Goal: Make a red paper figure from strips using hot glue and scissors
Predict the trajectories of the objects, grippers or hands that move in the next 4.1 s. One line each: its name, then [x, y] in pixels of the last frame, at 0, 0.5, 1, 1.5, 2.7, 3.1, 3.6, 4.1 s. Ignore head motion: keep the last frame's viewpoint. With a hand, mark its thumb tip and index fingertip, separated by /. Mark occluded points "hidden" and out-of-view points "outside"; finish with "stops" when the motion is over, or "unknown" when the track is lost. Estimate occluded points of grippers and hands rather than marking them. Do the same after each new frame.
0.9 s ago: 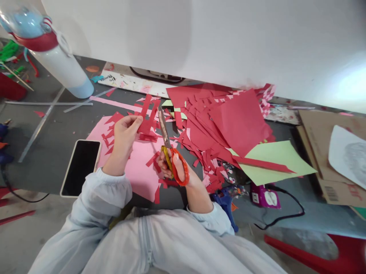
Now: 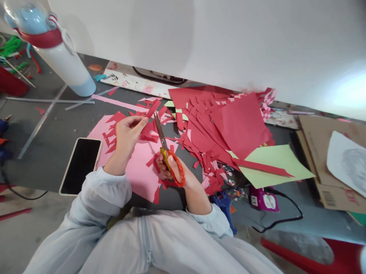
left hand: [148, 119]/[147, 121] [148, 118]/[145, 120] [153, 123]/[150, 126] [146, 118]/[145, 123] [153, 123]/[148, 132] stops

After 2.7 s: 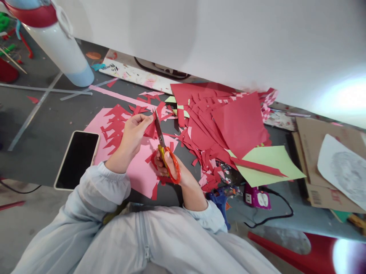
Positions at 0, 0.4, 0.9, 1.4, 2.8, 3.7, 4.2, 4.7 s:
red paper strip figure: [150, 126] [150, 126] [151, 125] [151, 126] [147, 118] [146, 119] [150, 125] [151, 125]
left hand: [155, 118]/[149, 127] [155, 117]/[149, 126] [155, 117]/[150, 125] [155, 119]/[150, 126] [147, 111]/[145, 118] [145, 111]/[143, 118] [153, 115]/[150, 121] [154, 116]/[152, 119]

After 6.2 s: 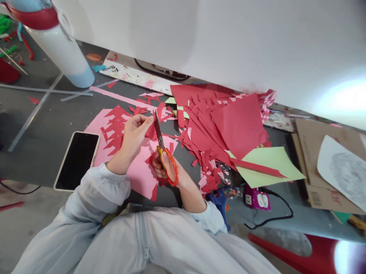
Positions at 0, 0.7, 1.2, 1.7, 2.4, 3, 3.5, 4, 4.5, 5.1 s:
scissors with orange and yellow handles: [162, 146] [161, 146] [162, 146] [161, 146] [161, 146] [164, 145] [165, 145] [164, 145] [164, 145] [189, 138]
red paper strip figure: [152, 128] [153, 129] [153, 128] [153, 129] [153, 129] [157, 131] [158, 132] [158, 131] [158, 131] [157, 126]
left hand: [155, 118]/[151, 125] [157, 118]/[152, 126] [157, 118]/[152, 125] [157, 118]/[152, 126] [156, 119]/[152, 126] [160, 121]/[155, 128] [161, 122]/[157, 129] [161, 123]/[155, 130] [162, 124]/[157, 131] [158, 119]/[155, 123]
right hand: [163, 151]/[159, 161] [162, 150]/[159, 163] [163, 151]/[160, 163] [162, 151]/[159, 164] [161, 151]/[158, 167] [169, 148]/[159, 158] [170, 149]/[158, 158] [169, 148]/[158, 158] [167, 148]/[158, 160] [180, 140]/[179, 150]

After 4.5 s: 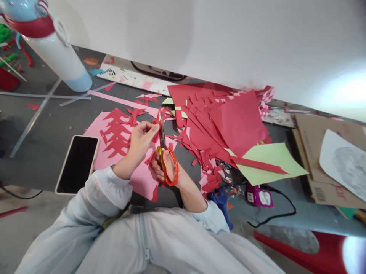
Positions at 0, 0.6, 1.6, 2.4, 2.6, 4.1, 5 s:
scissors with orange and yellow handles: [163, 146] [188, 138] [206, 137] [197, 134] [197, 134] [203, 135] [168, 142]
red paper strip figure: [157, 132] [155, 128] [172, 138] [171, 145] [171, 145] [172, 142] [145, 119]
left hand: [160, 125]/[155, 133] [156, 120]/[153, 125] [170, 138]/[167, 132] [174, 146]/[167, 146] [174, 147]/[164, 148] [175, 148]/[164, 149] [149, 118]/[145, 121]
right hand: [166, 148]/[158, 161] [178, 141]/[178, 150] [184, 138]/[192, 146] [174, 141]/[183, 145] [174, 141]/[183, 144] [182, 139]/[190, 143] [169, 154]/[163, 158]

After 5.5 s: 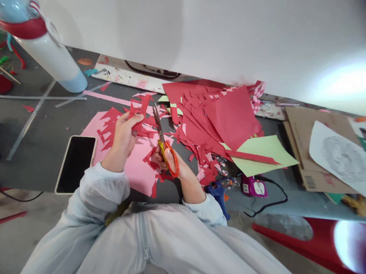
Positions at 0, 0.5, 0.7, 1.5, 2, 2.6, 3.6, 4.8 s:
red paper strip figure: [141, 117] [145, 120] [147, 124] [148, 125] [148, 124] [148, 125] [149, 126] [152, 128]
left hand: [144, 117]/[136, 122] [149, 119]/[145, 122] [152, 120]/[148, 125] [154, 121]/[148, 127] [153, 122]/[147, 128] [155, 122]/[151, 127] [155, 123]/[150, 126] [158, 126]/[150, 132]

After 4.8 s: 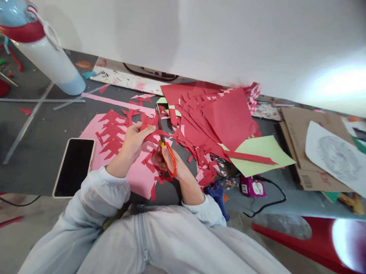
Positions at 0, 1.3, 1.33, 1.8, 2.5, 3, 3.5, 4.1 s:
scissors with orange and yellow handles: [162, 139] [188, 133] [189, 133] [188, 136] [186, 139] [180, 139] [180, 140] [184, 137]
red paper strip figure: [151, 130] [160, 142] [160, 142] [161, 152] [153, 155] [152, 156] [150, 152] [159, 158]
left hand: [157, 128]/[149, 134] [166, 141]/[164, 140] [166, 142]/[164, 141] [162, 143]/[168, 138] [150, 160]/[141, 148] [149, 160]/[141, 150] [146, 155]/[139, 153] [155, 165]/[152, 163]
right hand: [161, 145]/[159, 153] [184, 133]/[177, 143] [184, 134]/[177, 143] [169, 155]/[177, 149] [173, 147]/[177, 152] [162, 159]/[173, 153] [167, 152]/[173, 153] [166, 157]/[175, 151]

